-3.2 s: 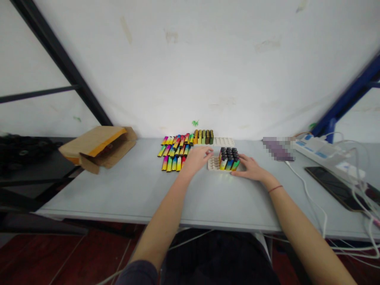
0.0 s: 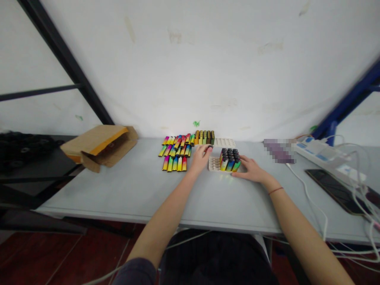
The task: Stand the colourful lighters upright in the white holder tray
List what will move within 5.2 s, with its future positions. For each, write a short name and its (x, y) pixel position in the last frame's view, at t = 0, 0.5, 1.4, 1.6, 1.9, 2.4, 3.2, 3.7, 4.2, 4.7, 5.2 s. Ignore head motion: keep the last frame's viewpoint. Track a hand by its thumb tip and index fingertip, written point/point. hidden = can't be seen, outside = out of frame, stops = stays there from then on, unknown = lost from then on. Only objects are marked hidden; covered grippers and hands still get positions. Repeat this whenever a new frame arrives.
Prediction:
red and gold lighter: (207, 151) (216, 154) (219, 152) stops
red and gold lighter: (185, 164) (185, 164) (186, 164) (191, 164) (199, 158) (202, 154) (198, 152) (199, 153) (207, 149) (215, 156) (217, 156)
left hand: (210, 147)/(211, 148) (214, 152)/(218, 149) (186, 163)/(184, 162) (192, 165)/(189, 164) (199, 162)/(197, 162) (203, 144)/(205, 148) (194, 146)/(198, 153) (196, 142)/(199, 151) (211, 146)/(212, 147) (217, 154)/(219, 149) (216, 154)/(219, 151)

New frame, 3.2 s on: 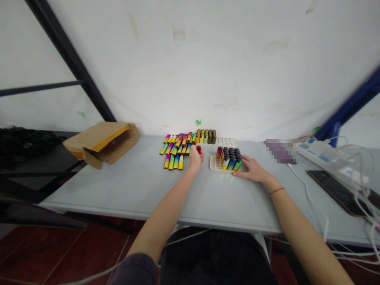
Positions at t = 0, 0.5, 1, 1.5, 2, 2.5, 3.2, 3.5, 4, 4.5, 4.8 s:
red and gold lighter: (199, 151) (200, 152) (208, 148) (216, 155) stops
silver and gold lighter: (181, 162) (181, 162) (181, 162) (181, 162) (181, 162) (181, 162) (181, 162) (182, 163) (191, 164) (199, 150) (201, 151)
left hand: (195, 145)/(199, 151) (197, 141)/(200, 150) (212, 145)/(213, 146) (218, 154)/(220, 148) (217, 153)/(220, 150) (217, 154)/(222, 150) (182, 160)/(180, 160) (184, 162)/(179, 161) (192, 166)/(190, 165) (203, 141)/(200, 147) (201, 135)/(202, 141)

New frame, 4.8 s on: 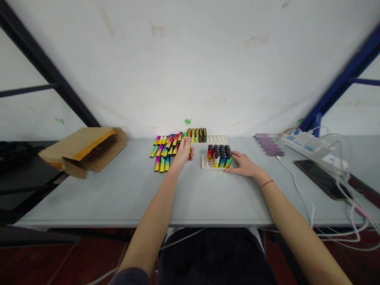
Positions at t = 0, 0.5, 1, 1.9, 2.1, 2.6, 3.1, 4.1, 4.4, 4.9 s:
silver and gold lighter: (191, 151) (189, 148) (189, 148) (200, 151) (204, 152) (209, 155) stops
blue and gold lighter: (167, 163) (167, 163) (167, 163) (167, 163) (167, 163) (167, 163) (167, 163) (173, 165) (180, 167) (185, 147)
left hand: (191, 135)/(193, 141) (183, 138)/(189, 150) (183, 140)/(189, 150) unknown

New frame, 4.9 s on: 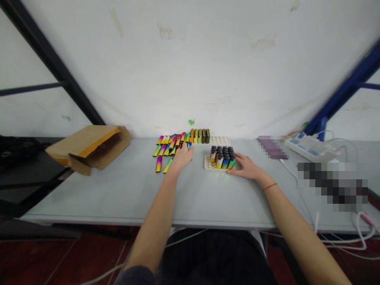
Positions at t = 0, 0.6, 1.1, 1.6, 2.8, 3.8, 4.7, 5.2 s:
blue and gold lighter: (189, 147) (197, 149) (196, 150) (192, 150) (205, 153) (213, 156) stops
green and gold lighter: (168, 165) (168, 165) (168, 165) (168, 165) (168, 165) (168, 165) (187, 149) (191, 149)
left hand: (191, 148)/(192, 150) (197, 141)/(199, 147) (193, 138)/(197, 152) (189, 142)/(192, 151) (209, 147)/(208, 149) (197, 148)/(199, 148) (184, 143)/(187, 148) (193, 139)/(196, 149)

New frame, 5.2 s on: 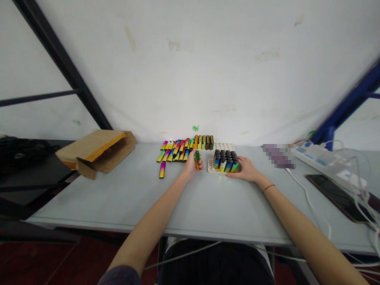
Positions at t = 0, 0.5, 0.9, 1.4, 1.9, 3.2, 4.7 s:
green and gold lighter: (197, 160) (196, 163) (197, 163) (196, 162) (197, 163) (219, 168) (219, 168)
purple and gold lighter: (162, 169) (162, 169) (162, 169) (162, 169) (162, 169) (162, 169) (181, 157)
left hand: (197, 146)/(199, 156) (193, 151)/(198, 161) (194, 155)/(197, 162) (192, 153)/(196, 162) (196, 154)/(199, 162) (220, 168)/(219, 162) (185, 158)/(183, 157)

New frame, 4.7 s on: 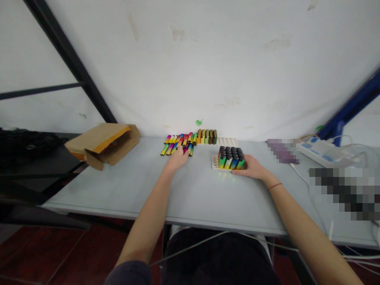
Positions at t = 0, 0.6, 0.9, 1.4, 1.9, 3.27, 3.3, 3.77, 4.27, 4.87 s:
purple and gold lighter: (185, 150) (199, 156) (198, 157) (199, 157) (199, 156) (216, 152) stops
red and gold lighter: hidden hidden hidden hidden (179, 147) (178, 142) (177, 142) (178, 142) (185, 144) (196, 149)
left hand: (188, 151)/(187, 150) (198, 146)/(200, 156) (196, 148)/(198, 158) (195, 147)/(198, 158) (197, 146)/(200, 153) (183, 137)/(185, 136) (181, 138)/(182, 137) (179, 142)/(179, 142) unknown

